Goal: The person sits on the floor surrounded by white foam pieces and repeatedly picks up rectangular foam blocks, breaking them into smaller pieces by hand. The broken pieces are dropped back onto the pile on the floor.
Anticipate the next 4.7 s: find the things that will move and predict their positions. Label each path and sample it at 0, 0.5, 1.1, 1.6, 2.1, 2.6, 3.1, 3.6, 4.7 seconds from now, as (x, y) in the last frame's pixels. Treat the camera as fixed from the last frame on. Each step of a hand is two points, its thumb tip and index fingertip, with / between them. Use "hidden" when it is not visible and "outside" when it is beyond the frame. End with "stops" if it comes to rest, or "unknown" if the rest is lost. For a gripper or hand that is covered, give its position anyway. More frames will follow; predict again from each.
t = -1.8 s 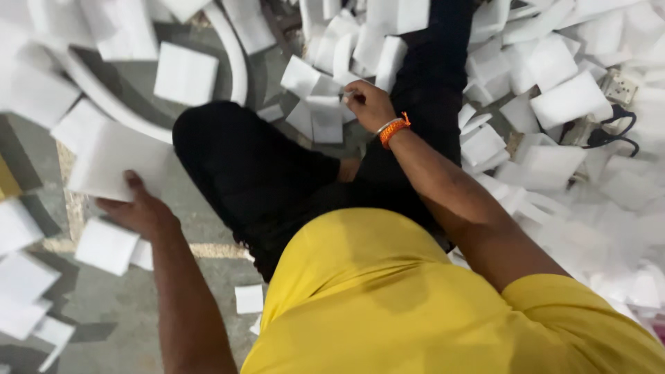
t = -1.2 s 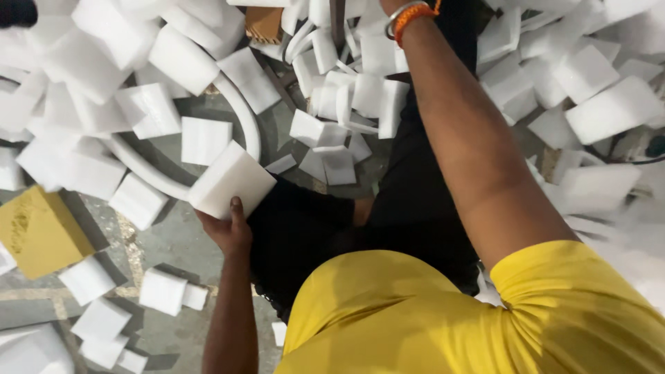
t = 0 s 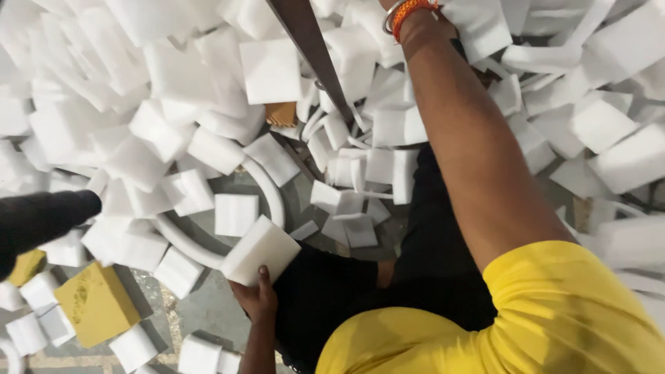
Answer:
white foam block: (261, 252) (258, 254) (265, 248) (267, 252) (267, 247) (293, 243) (312, 280) (312, 273) (216, 142)
curved white foam piece: hidden (414, 30) (461, 225) (426, 231) (388, 238) (343, 245) (368, 284) (367, 277) (251, 124)
flat white foam square: hidden (365, 44) (405, 263) (400, 221) (394, 177) stops
left hand: (262, 267)/(235, 262) (261, 270)/(234, 264) (269, 264)/(238, 256) (272, 268)/(241, 260) (272, 264)/(242, 256) (311, 269)/(278, 249) (339, 316)/(286, 252) (342, 306)/(281, 240) (191, 135)/(206, 117)
right hand: (381, 25)/(386, 21) (426, 33)/(434, 16) (471, 221)/(480, 200) (456, 148)/(459, 124) unknown

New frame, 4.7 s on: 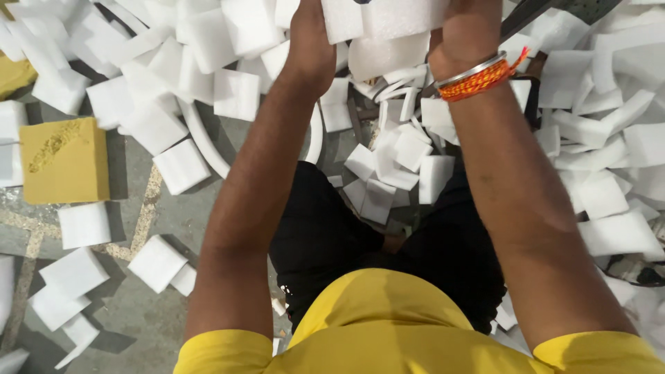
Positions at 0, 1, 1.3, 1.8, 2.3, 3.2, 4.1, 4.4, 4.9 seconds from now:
white foam block: (343, 21) (355, 119) (362, 136) (359, 121) (358, 101) (346, 10) (350, 118) (364, 129) (382, 151)
curved white foam piece: (403, 16) (405, 107) (413, 126) (408, 143) (408, 103) (389, 9) (397, 111) (415, 125) (435, 153)
left hand: outside (342, 120)/(332, 84) (366, 203)/(336, 115) (362, 140)/(330, 93) (349, 110)/(349, 83) outside (350, 149)/(325, 95) (375, 193)/(337, 102) (347, 209)/(352, 120)
right hand: outside (416, 106)/(431, 62) (440, 119)/(415, 99) (409, 160)/(431, 83) (417, 103)/(447, 54) outside (406, 114)/(426, 76) (441, 113)/(432, 112) (456, 126)/(466, 89)

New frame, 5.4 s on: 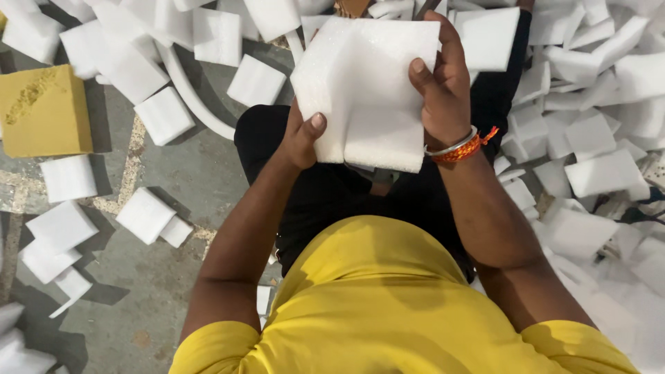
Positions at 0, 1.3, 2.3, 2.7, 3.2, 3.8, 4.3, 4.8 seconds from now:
white foam block: (322, 88) outside (284, 64) (160, 206) hidden hidden hidden hidden
curved white foam piece: (390, 96) outside (342, 75) (181, 172) hidden hidden hidden hidden
white foam block: (256, 82) (256, 82) (256, 82) (256, 82) (256, 82) (263, 86) (278, 70) (287, 71)
left hand: (325, 118)/(330, 75) outside (287, 99)/(263, 68) (132, 198)/(127, 208) (23, 253)/outside (267, 97)/(229, 66) (279, 85)/(252, 63) (283, 93)/(261, 78)
right hand: (414, 68)/(430, 22) outside (340, 136)/(361, 71) (359, 138)/(371, 100) (387, 131)/(399, 108) (406, 138)/(417, 120) (437, 87)/(447, 73) unknown

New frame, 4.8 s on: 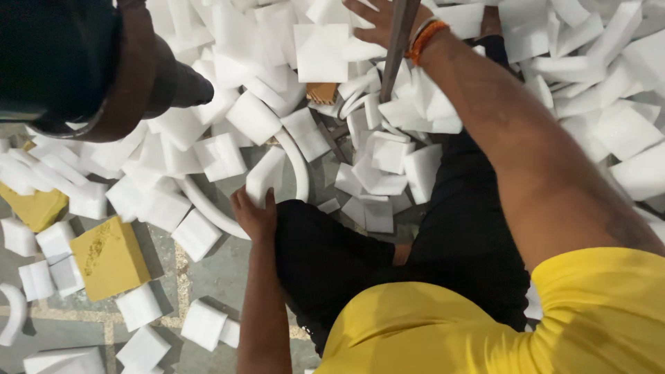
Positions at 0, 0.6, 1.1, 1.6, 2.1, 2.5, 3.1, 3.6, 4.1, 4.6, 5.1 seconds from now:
white foam block: (266, 176) (258, 189) (312, 220) (305, 285) (302, 284) (283, 226) (207, 141) (224, 166) (261, 208) (287, 241) (276, 230)
white foam slab: hidden (467, 60) (397, 181) (370, 230) (367, 235) (345, 184) (283, 90) (296, 110) (317, 152) (338, 178) (331, 168)
left hand: (271, 191)/(247, 185) (265, 195)/(237, 192) (318, 205)/(285, 183) (333, 260)/(299, 201) (338, 259)/(294, 192) (290, 200)/(283, 162) (199, 104)/(206, 64) (205, 129)/(202, 85) (256, 175)/(248, 139) (324, 256)/(265, 195) (305, 215)/(262, 169)

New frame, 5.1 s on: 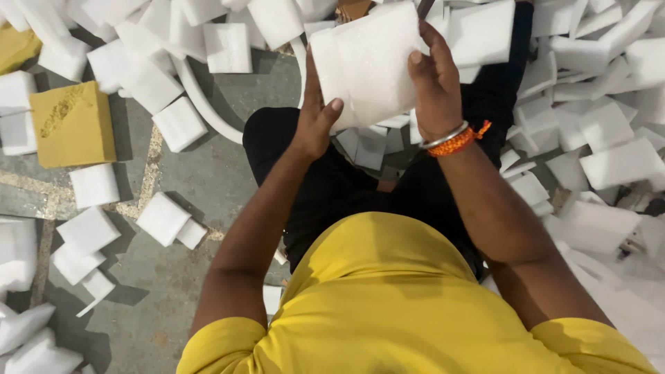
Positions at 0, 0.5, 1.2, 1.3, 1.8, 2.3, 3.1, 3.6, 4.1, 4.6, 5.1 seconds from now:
white foam block: (332, 78) (321, 34) outside outside outside (328, 55) (320, 31) outside outside (284, 98) hidden
white foam slab: (384, 60) (366, 23) outside outside outside (373, 32) (370, 27) outside outside (313, 68) hidden
left hand: (343, 102)/(310, 50) (317, 45)/(301, 15) outside outside outside (336, 88)/(299, 11) (325, 64)/outside outside outside (295, 93)/(292, 91) (91, 267)/(80, 281)
right hand: (411, 58)/(415, 21) (395, 4)/outside outside outside outside (399, 12)/(386, 5) outside outside outside (324, 87)/(329, 61) (349, 118)/(351, 109)

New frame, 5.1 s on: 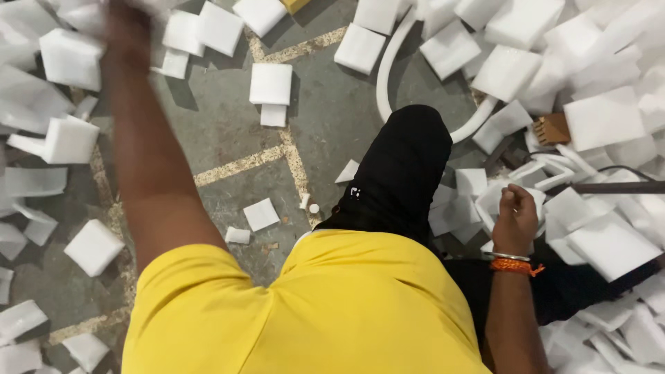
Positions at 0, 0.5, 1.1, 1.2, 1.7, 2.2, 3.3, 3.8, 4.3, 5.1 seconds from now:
white foam block: (270, 83) (270, 83) (261, 87) (277, 90) (370, 145) (358, 141) (363, 108) (501, 136) (508, 186) (517, 176)
large white foam slab: hidden hidden hidden hidden hidden hidden outside outside (615, 252) (640, 263)
left hand: (217, 58)/(196, 56) (269, 104)/(248, 76) (291, 109)/(265, 86) (301, 113)/(277, 90) (370, 164)/(367, 126) (378, 165)/(368, 134) (382, 128)/(352, 90) (506, 158)/(493, 96) (493, 252)/(531, 216) (456, 249)/(464, 251)
right hand: (507, 191)/(509, 186) (516, 220)/(515, 218) (540, 266)/(539, 266) (536, 264)/(536, 263) (544, 280)/(549, 280) (590, 262)/(598, 260) outside (637, 283)/outside (603, 269)/outside (618, 287)/outside

